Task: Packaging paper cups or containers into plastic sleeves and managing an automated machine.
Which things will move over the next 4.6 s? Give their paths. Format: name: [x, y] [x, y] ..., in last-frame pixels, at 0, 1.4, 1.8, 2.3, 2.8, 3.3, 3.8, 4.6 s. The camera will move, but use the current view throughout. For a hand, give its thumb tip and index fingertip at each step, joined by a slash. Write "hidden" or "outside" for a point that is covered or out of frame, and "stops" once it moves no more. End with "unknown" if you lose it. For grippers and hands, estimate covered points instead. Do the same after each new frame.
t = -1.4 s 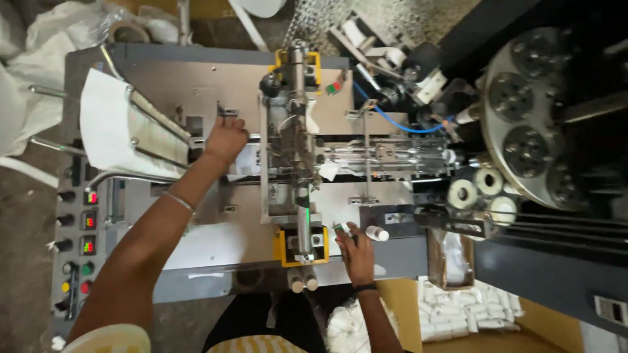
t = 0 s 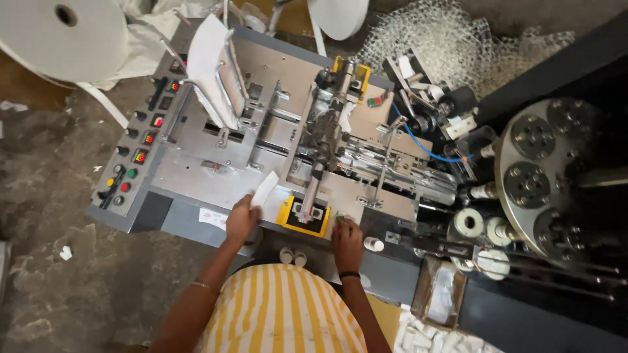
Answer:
bunch of printed paper cup blanks: [357, 152] [357, 152] [357, 152] [354, 159] [354, 159] [352, 157] [350, 159] [348, 161]
left hand: [258, 206]/[252, 193] [166, 65]/[162, 80] [359, 203]/[361, 193] [339, 159]/[330, 159] [342, 158]/[339, 163] [346, 160]/[338, 162] [346, 161]/[340, 167] [346, 167]/[341, 165]
right hand: [335, 227]/[341, 221] [338, 228]/[344, 219] [369, 147]/[371, 136] [359, 143]/[358, 140] [354, 146]/[353, 141] stops

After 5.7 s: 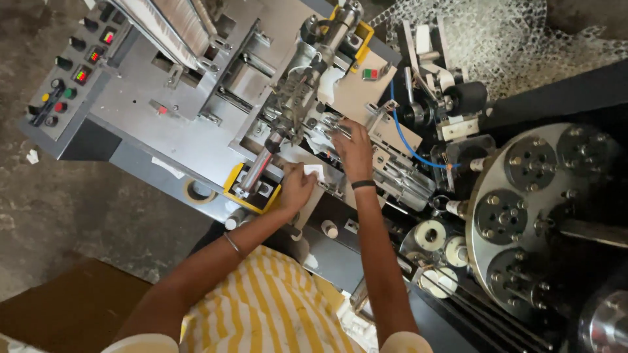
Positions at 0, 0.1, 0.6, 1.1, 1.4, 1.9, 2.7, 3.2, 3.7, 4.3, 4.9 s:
bunch of printed paper cup blanks: [313, 173] [311, 180] [309, 169] [316, 186] [313, 182] [314, 184] [291, 183] [286, 181] [287, 180] [287, 184] [292, 184]
left hand: [314, 171]/[305, 166] [313, 170]/[304, 163] [310, 169]/[305, 165] [303, 187]/[304, 183] [299, 186]/[296, 181] [299, 189]/[302, 182] [286, 185]/[278, 178] [282, 186]/[275, 180] [281, 184]/[276, 175] [283, 189]/[287, 181] [283, 188]/[291, 180]
right hand: [332, 138]/[333, 129] [327, 143]/[328, 132] [332, 154]/[333, 152] [338, 131]/[336, 126] [329, 114]/[330, 110] [324, 174]/[321, 170] [319, 152]/[316, 138] [303, 156]/[308, 143] [307, 156]/[313, 149] [334, 139]/[335, 135] [341, 81]/[347, 64]

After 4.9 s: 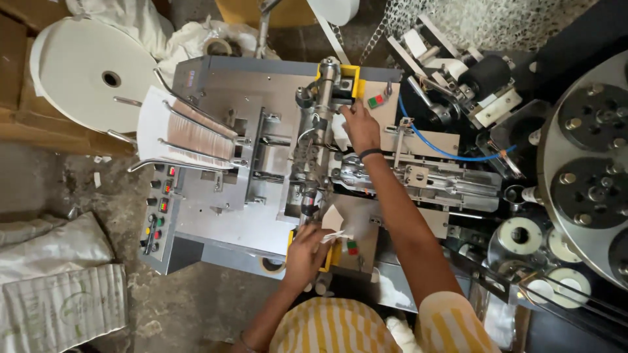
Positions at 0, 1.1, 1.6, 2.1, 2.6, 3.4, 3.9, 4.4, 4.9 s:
bunch of printed paper cup blanks: [334, 236] [321, 279] [304, 309] outside outside outside outside stops
left hand: [328, 242]/[331, 232] [323, 282]/[320, 273] [308, 314]/[304, 301] outside outside outside/[205, 342] outside/[208, 340] stops
right hand: [345, 128]/[343, 113] [355, 265]/[361, 249] [352, 264]/[354, 257] [336, 274]/[340, 262] [339, 270]/[343, 259] [353, 199]/[360, 196] [358, 203]/[365, 201] [363, 197]/[371, 189] [352, 201]/[363, 197]

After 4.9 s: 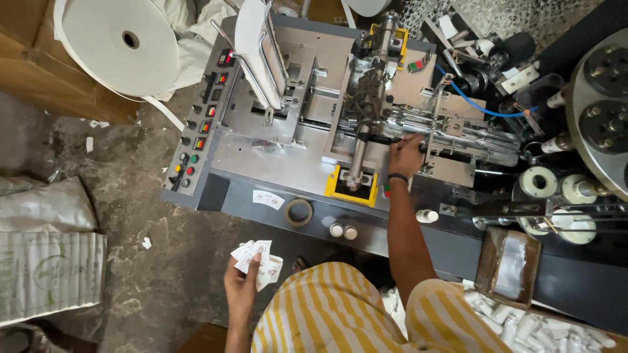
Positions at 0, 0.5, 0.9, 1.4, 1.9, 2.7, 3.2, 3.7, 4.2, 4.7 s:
bunch of printed paper cup blanks: [257, 262] [266, 261] [262, 261] [261, 265] [262, 260] [286, 255] [281, 263] [270, 290] [295, 289] [331, 272]
left hand: [257, 257]/[252, 247] [265, 257]/[262, 248] [261, 258]/[258, 248] [261, 260]/[257, 251] [263, 255]/[259, 246] [286, 250]/[283, 238] [278, 262]/[273, 249] [259, 284]/[253, 277] [286, 278]/[281, 276] [326, 265]/[328, 269]
right hand: [396, 143]/[409, 137] [399, 137]/[414, 130] [399, 148]/[406, 131] [392, 147]/[394, 137] [383, 174]/[391, 162] [369, 196]/[373, 190] [284, 271]/[285, 253] [273, 287]/[272, 278] [298, 287]/[294, 277] [333, 275]/[336, 273]

